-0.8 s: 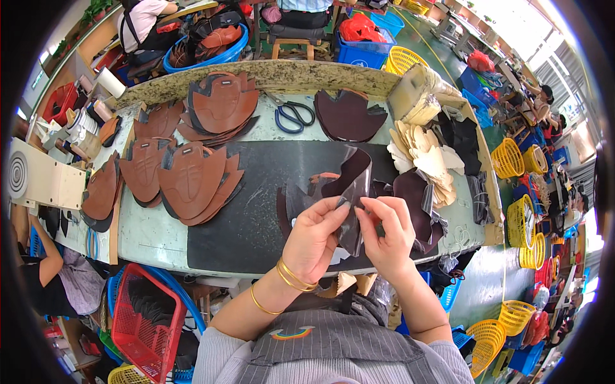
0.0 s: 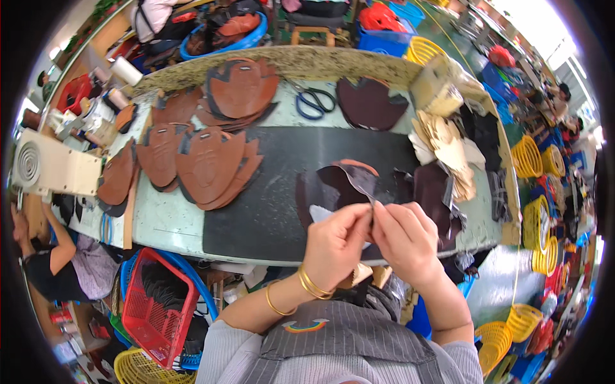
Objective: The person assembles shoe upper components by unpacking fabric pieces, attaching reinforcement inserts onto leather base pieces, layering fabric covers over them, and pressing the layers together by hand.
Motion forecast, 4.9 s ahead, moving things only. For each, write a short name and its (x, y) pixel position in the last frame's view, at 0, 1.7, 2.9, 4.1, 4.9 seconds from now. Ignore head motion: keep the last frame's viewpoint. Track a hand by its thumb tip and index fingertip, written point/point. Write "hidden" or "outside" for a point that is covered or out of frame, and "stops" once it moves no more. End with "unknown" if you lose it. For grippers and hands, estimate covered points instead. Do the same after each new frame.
dark maroon fabric cover piece: (346, 187) (405, 234) (357, 206) (348, 202) (359, 204)
clear plastic backing film: (363, 188) (406, 291) hidden hidden hidden
left hand: (367, 217)/(373, 207) (395, 234)/(392, 232) (319, 191)/(317, 186) (315, 200)/(309, 183) (350, 232)/(353, 205)
right hand: (382, 223)/(382, 204) (431, 304)/(431, 303) (389, 207)/(384, 201) (375, 209)/(373, 201) (378, 211)/(378, 211)

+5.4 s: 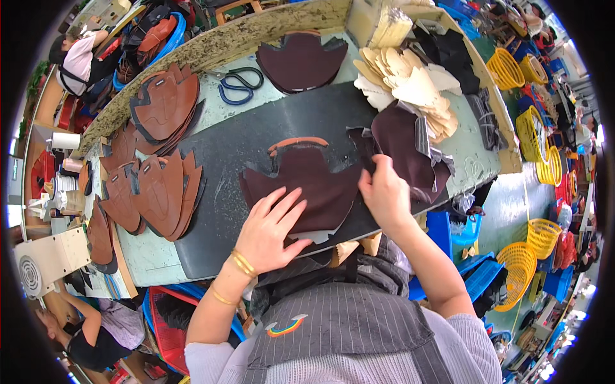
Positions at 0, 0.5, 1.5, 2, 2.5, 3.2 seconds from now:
left hand: (302, 243)/(303, 204) (278, 226)/(293, 210) (274, 234)/(283, 215) (276, 233)/(289, 216) (273, 237)/(290, 218) (284, 238)/(301, 226)
right hand: (366, 177)/(373, 168) (343, 236)/(331, 205) (318, 229)/(318, 219) (323, 239)/(316, 223) (333, 248)/(316, 224) unknown

